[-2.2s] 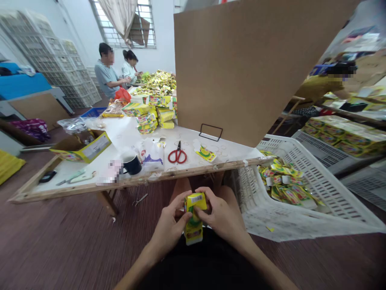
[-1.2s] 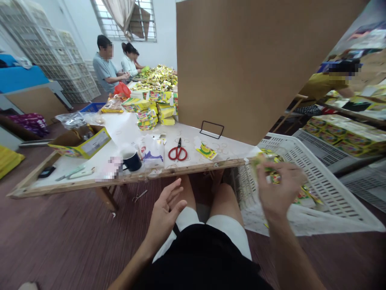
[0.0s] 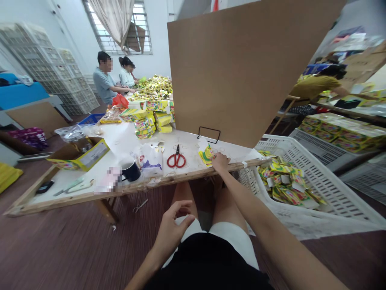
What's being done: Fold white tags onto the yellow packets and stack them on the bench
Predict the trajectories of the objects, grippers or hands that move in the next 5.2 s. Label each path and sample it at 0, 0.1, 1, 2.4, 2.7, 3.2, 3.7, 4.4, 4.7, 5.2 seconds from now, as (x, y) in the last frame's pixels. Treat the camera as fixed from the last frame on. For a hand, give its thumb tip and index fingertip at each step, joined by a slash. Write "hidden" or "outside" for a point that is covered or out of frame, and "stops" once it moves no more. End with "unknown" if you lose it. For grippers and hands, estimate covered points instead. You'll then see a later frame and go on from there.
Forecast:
yellow-green packet box: (206, 155) (207, 153) (179, 195) (168, 194) (172, 196) (182, 202) (188, 219) (186, 211) (190, 209) (197, 224)
yellow-green packet box: hidden hidden hidden (206, 173) (212, 159) stops
left hand: (194, 216)/(193, 203) (193, 216)/(193, 203) (174, 202)/(178, 197) (166, 197)/(165, 197) (168, 199)/(169, 197) (178, 206)/(182, 203) (181, 206)/(195, 215) (183, 205)/(187, 206) (187, 208)/(178, 193) (194, 223)/(190, 207)
right hand: (211, 157)/(215, 156) (211, 157)/(214, 156) (184, 199)/(180, 201) (212, 170)/(208, 173) (214, 167)/(217, 164) (188, 204)/(186, 183) (191, 205)/(192, 200) (191, 205)/(191, 211) (194, 203)/(194, 196) (200, 207)/(197, 211)

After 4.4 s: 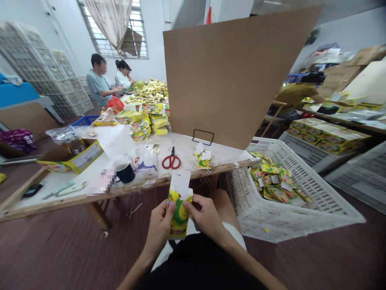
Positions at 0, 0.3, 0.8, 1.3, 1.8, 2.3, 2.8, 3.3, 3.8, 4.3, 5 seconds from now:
yellow-green packet box: (180, 209) (183, 208) (190, 221) (189, 219) (190, 221) (187, 231) (254, 158) hidden hidden hidden hidden
yellow-green packet box: (204, 159) (204, 159) (204, 159) (204, 159) (204, 159) (204, 159) (204, 159) (205, 155) (174, 199) (181, 212) (180, 213)
left hand: (177, 202)/(181, 204) (180, 205)/(172, 192) (187, 219)/(183, 204) (185, 214)/(184, 198) (186, 215)/(184, 197) (185, 210)/(187, 203) (180, 206)/(180, 197) (184, 208)/(185, 203) (176, 202)/(178, 198) (180, 207)/(185, 205) (177, 203)/(180, 200)
right hand: (184, 202)/(184, 209) (187, 200)/(188, 194) (193, 204)/(190, 208) (193, 203)/(187, 195) (189, 202)/(186, 197) (187, 208)/(187, 205) (246, 159)/(246, 153) (211, 163)/(210, 164) (187, 222)/(173, 213) (189, 205)/(184, 197) (184, 203)/(182, 194)

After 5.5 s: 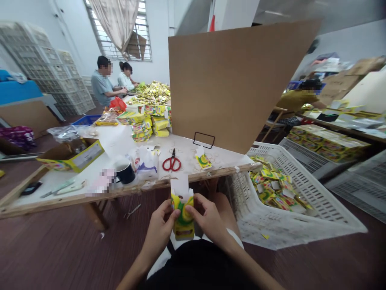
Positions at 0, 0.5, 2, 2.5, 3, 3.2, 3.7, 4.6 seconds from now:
yellow-green packet box: (183, 212) (186, 222) (183, 222) (232, 170) hidden hidden hidden hidden
yellow-green packet box: (203, 160) (203, 160) (203, 160) (203, 160) (202, 159) (202, 160) (198, 160) (176, 214)
left hand: (182, 209)/(181, 200) (182, 218)/(180, 207) (182, 216)/(182, 202) (179, 212)/(174, 191) (177, 210)/(178, 201) (182, 213)/(184, 203) (178, 207)/(178, 198) (173, 204)/(183, 210)
right hand: (187, 206)/(186, 203) (190, 214)/(187, 202) (190, 205)/(187, 201) (239, 173)/(235, 172) (205, 160)/(208, 158) (206, 161)/(209, 160) (202, 157)/(203, 156) (184, 204)/(184, 198)

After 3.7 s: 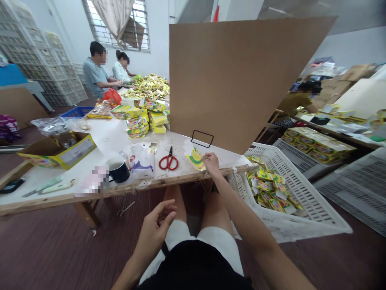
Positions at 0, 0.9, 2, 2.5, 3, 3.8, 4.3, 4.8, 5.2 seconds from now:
yellow-green packet box: (197, 160) (174, 219) (181, 213) (185, 224) (183, 221) (184, 224) hidden hidden hidden
yellow-green packet box: hidden (202, 163) (202, 163) (202, 163) (202, 163) (202, 163) (202, 163) (201, 160) (171, 199)
left hand: (176, 211)/(176, 201) (171, 209)/(181, 214) (178, 218)/(171, 195) (182, 223)/(172, 197) (180, 220)/(178, 199) (181, 221)/(178, 200) (183, 219)/(181, 201) (178, 215)/(177, 201) (172, 207)/(175, 203)
right hand: (201, 157)/(202, 155) (183, 208)/(182, 202) (188, 208)/(188, 194) (190, 204)/(186, 206) (186, 212)/(184, 197) (185, 206)/(182, 200) (222, 161)/(226, 158) (204, 157)/(207, 156) (179, 199)/(183, 189)

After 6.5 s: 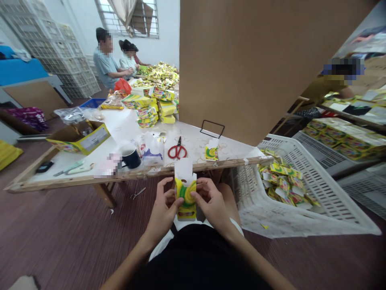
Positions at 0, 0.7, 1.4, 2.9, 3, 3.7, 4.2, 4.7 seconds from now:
yellow-green packet box: (186, 195) (192, 208) (189, 207) hidden hidden hidden hidden hidden
yellow-green packet box: (211, 151) (211, 151) (211, 151) (210, 151) (210, 149) (183, 190) (186, 201) (186, 199)
left hand: (184, 196)/(175, 180) (190, 206)/(182, 182) (188, 204)/(186, 185) (183, 194)/(184, 187) (184, 197)/(185, 190) (184, 196)/(185, 195) (184, 193)/(193, 201) (184, 192)/(189, 189)
right hand: (193, 192)/(193, 184) (197, 188)/(192, 183) (190, 199)/(189, 185) (212, 150)/(215, 149) (213, 149)/(216, 148) (189, 194)/(185, 176) (192, 196)/(192, 191) (192, 189)/(191, 182)

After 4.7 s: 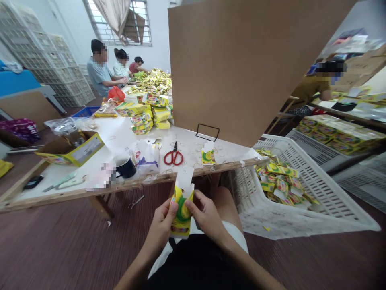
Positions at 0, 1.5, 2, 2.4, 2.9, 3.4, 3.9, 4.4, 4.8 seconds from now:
yellow-green packet box: (182, 209) (194, 225) (189, 219) (191, 221) (236, 166) hidden hidden hidden hidden
yellow-green packet box: (208, 155) (208, 155) (208, 155) (208, 155) (208, 155) (204, 155) (177, 191) (185, 208) (183, 216)
left hand: (179, 202)/(185, 198) (190, 223)/(182, 194) (187, 216)/(182, 193) (188, 218)/(184, 196) (175, 202)/(169, 185) (175, 206)/(175, 194) (177, 202)/(178, 195) (185, 212)/(186, 213) (181, 209)/(188, 214)
right hand: (187, 199)/(186, 191) (197, 197)/(193, 191) (190, 205)/(187, 192) (193, 199)/(189, 194) (236, 163)/(236, 161) (207, 155)/(210, 154) (188, 184)/(190, 182) (187, 208)/(183, 194) (188, 208)/(188, 199)

